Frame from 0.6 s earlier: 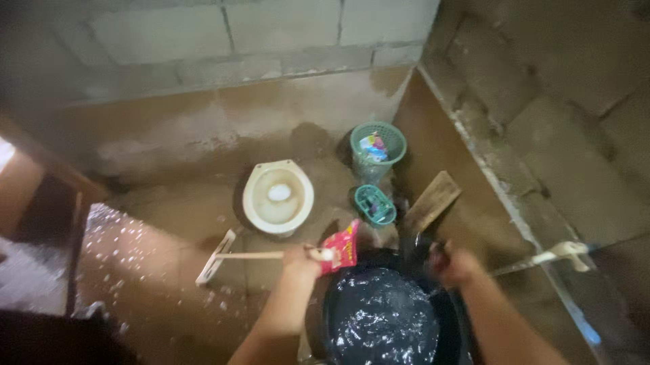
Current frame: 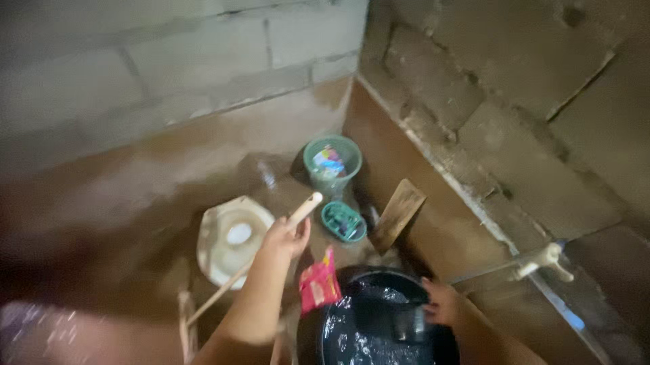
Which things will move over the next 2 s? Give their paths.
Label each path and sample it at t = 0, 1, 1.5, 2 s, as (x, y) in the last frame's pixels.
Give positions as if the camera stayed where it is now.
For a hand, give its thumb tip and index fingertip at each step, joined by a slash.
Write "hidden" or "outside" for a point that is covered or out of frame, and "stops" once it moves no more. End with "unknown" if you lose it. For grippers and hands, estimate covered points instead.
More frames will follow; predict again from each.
long-handled floor brush: (242, 274) (261, 205) (260, 224) (236, 217)
small teal oval basket: (343, 221) (343, 221) (349, 221) (320, 178)
left hand: (288, 216)/(293, 214) (286, 162)/(291, 161) (281, 177)/(286, 176) (248, 177)/(253, 176)
right hand: (427, 278)/(427, 290) (342, 227)/(347, 225) (347, 222)/(349, 217) (319, 179)/(324, 170)

